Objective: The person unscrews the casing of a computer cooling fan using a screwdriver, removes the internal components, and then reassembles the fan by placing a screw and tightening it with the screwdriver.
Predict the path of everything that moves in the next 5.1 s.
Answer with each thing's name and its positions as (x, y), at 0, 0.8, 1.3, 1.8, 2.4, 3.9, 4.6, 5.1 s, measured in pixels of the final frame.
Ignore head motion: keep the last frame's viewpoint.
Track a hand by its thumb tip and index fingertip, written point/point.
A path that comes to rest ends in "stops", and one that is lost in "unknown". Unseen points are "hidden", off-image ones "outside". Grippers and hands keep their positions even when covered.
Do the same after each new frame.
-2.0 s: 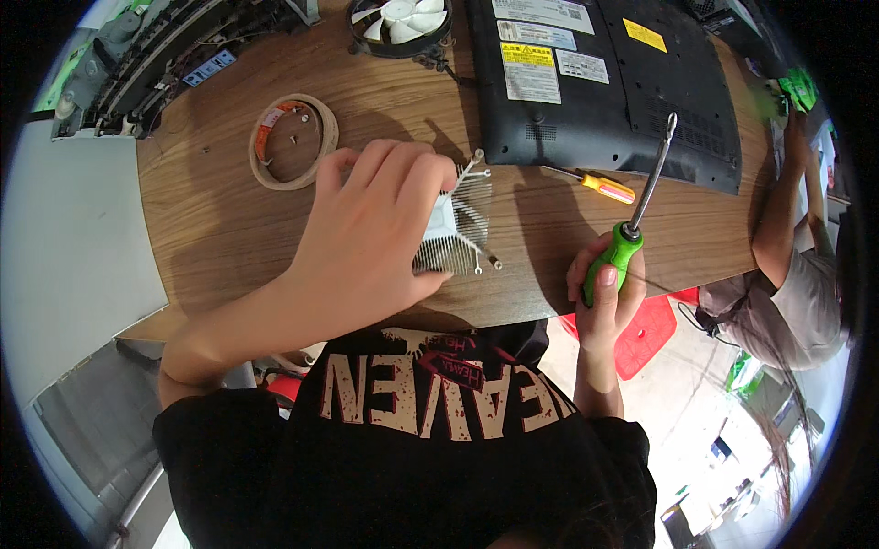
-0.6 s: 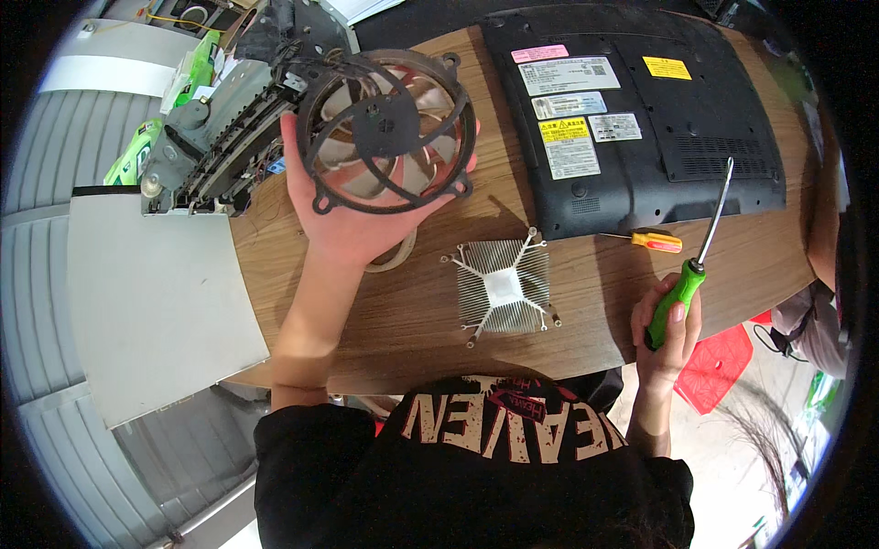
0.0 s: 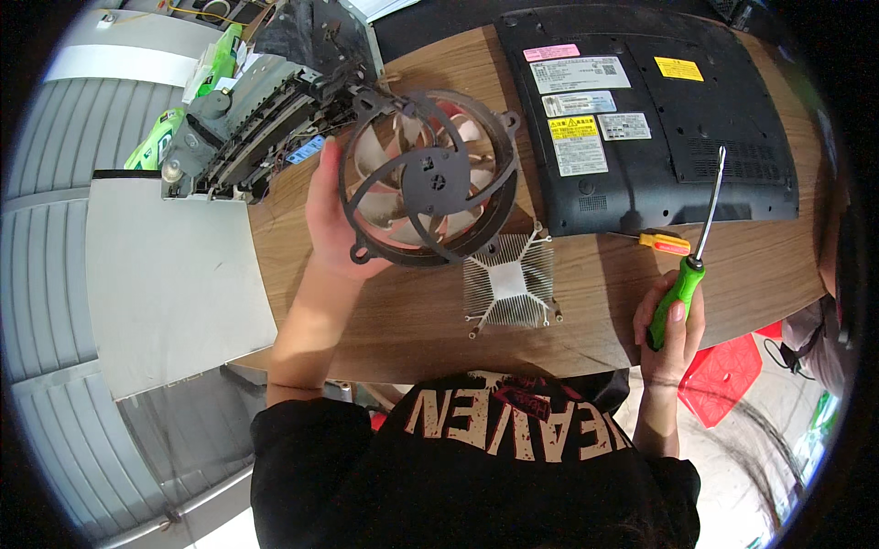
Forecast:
green-handled screwdriver: (691, 269) (686, 275) (689, 270) (691, 268) (691, 270) (615, 240) (623, 238) (615, 245)
black cooling fan with white blades: (431, 178) (514, 287) (510, 285) (510, 286) (502, 277) (487, 271) stops
left hand: (286, 148)/(393, 101) (515, 341)/(535, 238) (512, 350)/(524, 225) (481, 338)/(542, 248) (482, 327)/(531, 244) (482, 348)/(441, 244) (500, 368)/(451, 227) (500, 365)/(444, 227)
right hand: (682, 297)/(659, 279) (676, 308)/(653, 284) (677, 307)/(654, 279) (681, 303)/(656, 278) (679, 303)/(655, 277) (610, 271)/(587, 266) (617, 270)/(589, 260) (607, 278)/(583, 245)

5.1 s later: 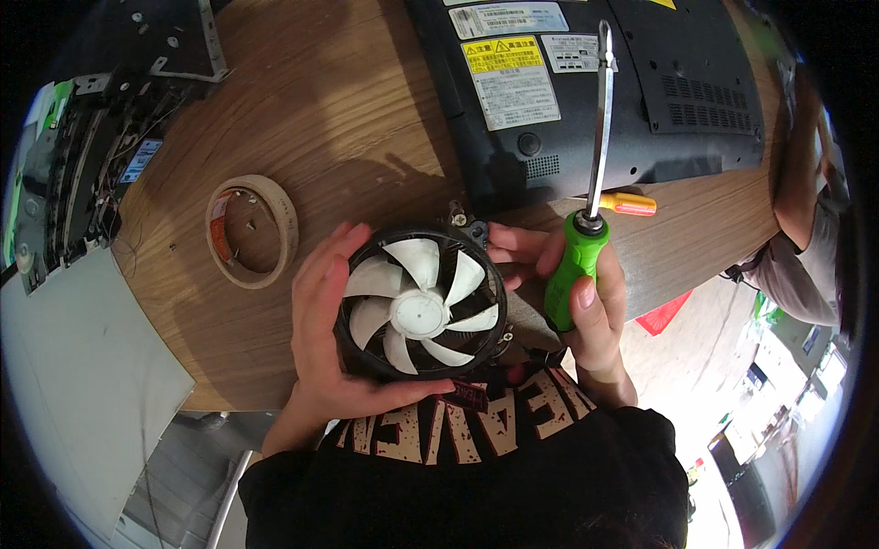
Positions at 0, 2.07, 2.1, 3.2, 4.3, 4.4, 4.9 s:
green-handled screwdriver: (586, 231) (623, 206) (623, 205) (759, 273) (709, 268) (713, 272) (670, 278)
black cooling fan with white blades: (419, 309) (359, 351) (362, 350) (401, 379) (418, 293) (388, 293) (373, 323)
finned aluminium heatsink: hidden hidden hidden hidden (478, 302) (468, 287) (442, 293)
small silver screw: (251, 224) (251, 224) (251, 224) (406, 271) hidden hidden hidden
left hand: (445, 384)/(325, 249) (231, 266)/(225, 257) (235, 261)/(228, 252) (354, 315)/(382, 279) (425, 335)/(436, 204) (413, 343)/(394, 186) (400, 345)/(355, 236)
right hand: (581, 283)/(535, 225) (630, 250)/(577, 227) (631, 250)/(580, 226) (806, 343)/(785, 254) (768, 311)/(754, 266) (766, 313)/(751, 268) (746, 306)/(720, 261)

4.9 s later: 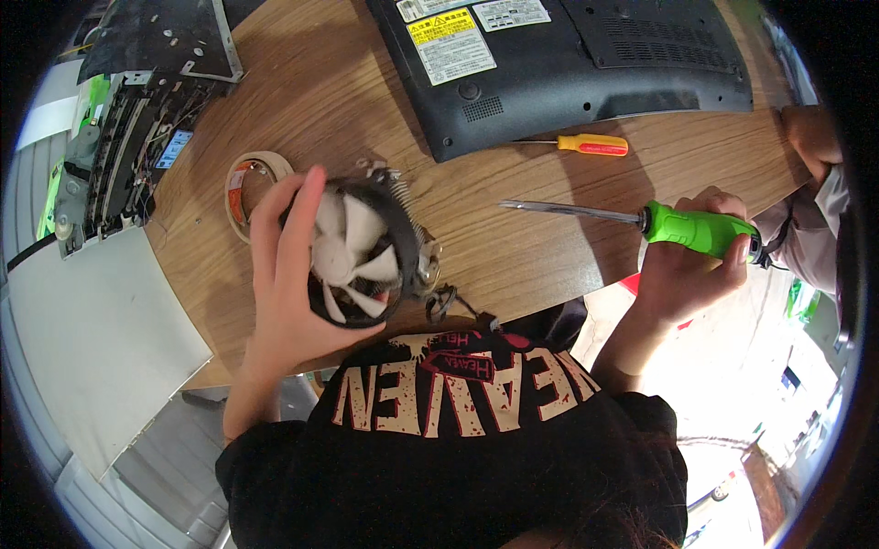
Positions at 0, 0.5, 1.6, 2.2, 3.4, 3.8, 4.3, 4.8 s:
green-handled screwdriver: (657, 222) (554, 186) (643, 177) (680, 212) (635, 256) (633, 251) (681, 235) (670, 227)
black cooling fan with white blades: (343, 257) (325, 297) (325, 298) (325, 298) (325, 298) (325, 298) (325, 298) (351, 289)
finned aluminium heatsink: (405, 231) (382, 269) hidden hidden hidden hidden hidden hidden
small silver screw: hidden (392, 176) (435, 168) (427, 164) (425, 150) (424, 142) (480, 121) (454, 130)
left hand: (378, 291)/(318, 170) (381, 336)/(265, 231) (380, 224)/(399, 158) (319, 159)/(364, 153) (367, 144)/(398, 135) (357, 132)/(404, 124) (373, 347)/(304, 155) (384, 351)/(342, 212)
right hand: (746, 242)/(711, 199) (654, 202)/(643, 152) (745, 192)/(695, 143) (774, 274)/(738, 184) (677, 380)/(716, 284) (677, 370)/(710, 274) (721, 341)/(744, 256) (722, 323)/(740, 229)

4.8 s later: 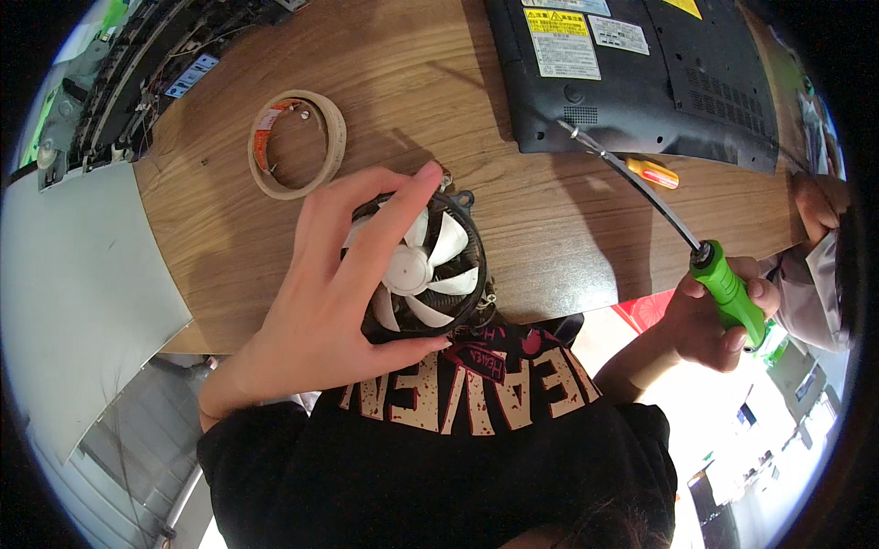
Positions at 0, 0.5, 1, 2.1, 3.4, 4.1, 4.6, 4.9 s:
green-handled screwdriver: (709, 262) (700, 261) (683, 264) (649, 273) (586, 253) (564, 184) (410, 105) (401, 66)
small silver screw: (567, 128) (551, 139) (520, 177) (468, 195) hidden hidden hidden hidden
left hand: (421, 340)/(430, 179) (425, 336)/(419, 182) (428, 329)/(424, 177) (453, 338)/(394, 172) (460, 340)/(402, 174) (527, 256)/(513, 140) (440, 210)/(427, 115) (410, 187)/(390, 88)
right hand: (738, 349)/(763, 277) (732, 349)/(753, 275) (736, 349)/(749, 271) (679, 419)/(770, 286) (609, 427)/(698, 218) (374, 380)/outside (337, 333)/(322, 2) (382, 311)/outside

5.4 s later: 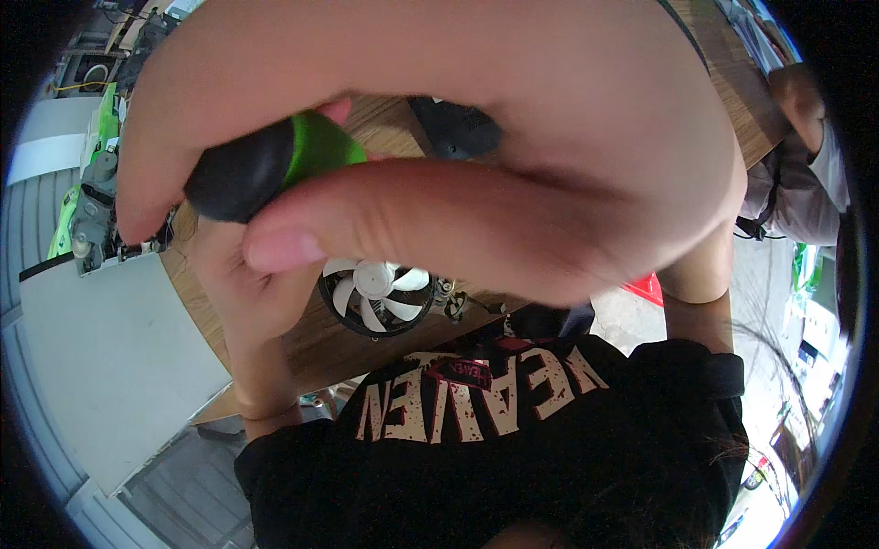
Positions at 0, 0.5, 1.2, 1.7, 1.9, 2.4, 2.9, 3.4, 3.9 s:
green-handled screwdriver: (302, 158) (275, 198) (328, 213) (261, 232) (223, 214) (336, 111) (304, 176) (344, 167) (287, 191)
black cooling fan with white blades: (376, 280) (369, 293) (362, 292) (359, 291) (355, 282) (347, 257) (351, 255) (353, 258) (350, 250)
left hand: (330, 223)/(293, 165) (330, 241)/(289, 179) (346, 297)/(313, 240) (382, 316)/(362, 247) (380, 315)/(361, 258) (380, 306)/(343, 200) (385, 307)/(346, 202) (384, 306)/(349, 205) (393, 313)/(345, 195)
right hand: (302, 269)/(268, 120) (309, 250)/(288, 100) (315, 224)/(298, 81) (310, 223)/(299, 92) (300, 231)/(289, 101) (302, 241)/(289, 118) (292, 218)/(283, 102) (332, 240)/(325, 129) (360, 209)/(374, 66)

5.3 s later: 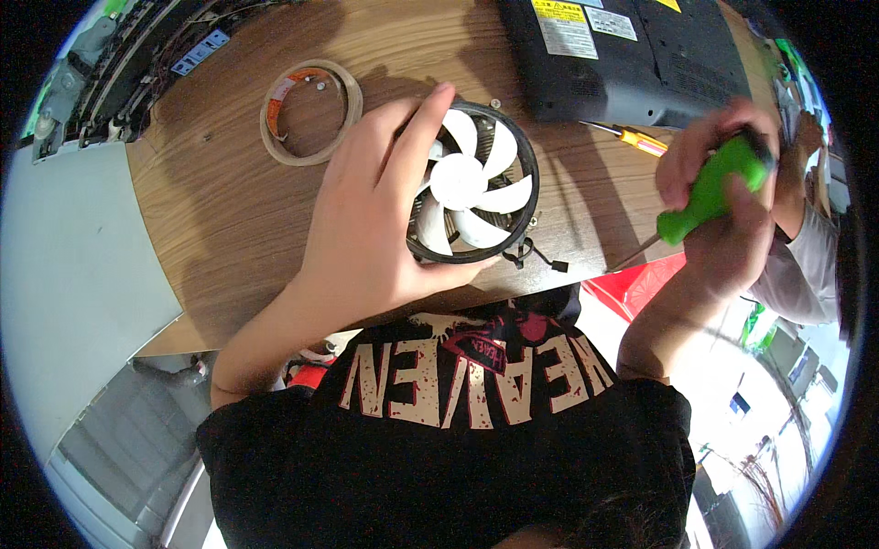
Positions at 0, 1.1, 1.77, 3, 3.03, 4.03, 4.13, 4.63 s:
green-handled screwdriver: (680, 224) (492, 222) (492, 222) (603, 64) (583, 85) (228, 44) (212, 54) (210, 56)
black cooling fan with white blades: (460, 181) (473, 193) (476, 198) (479, 188) (476, 187) (453, 183) stops
finned aluminium heatsink: hidden (414, 205) (416, 201) (416, 191) (415, 191) (392, 204) stops
left hand: (458, 251)/(450, 89) (432, 254)/(376, 94) (434, 258)/(390, 98) (445, 224)/(411, 131) (446, 224)/(411, 131) (438, 224)/(392, 133) stops
right hand: (726, 185)/(714, 102) (509, 290)/(453, 132) (537, 293)/(459, 133) (555, 93)/(549, 51) (535, 117)/(519, 72) outside outside outside

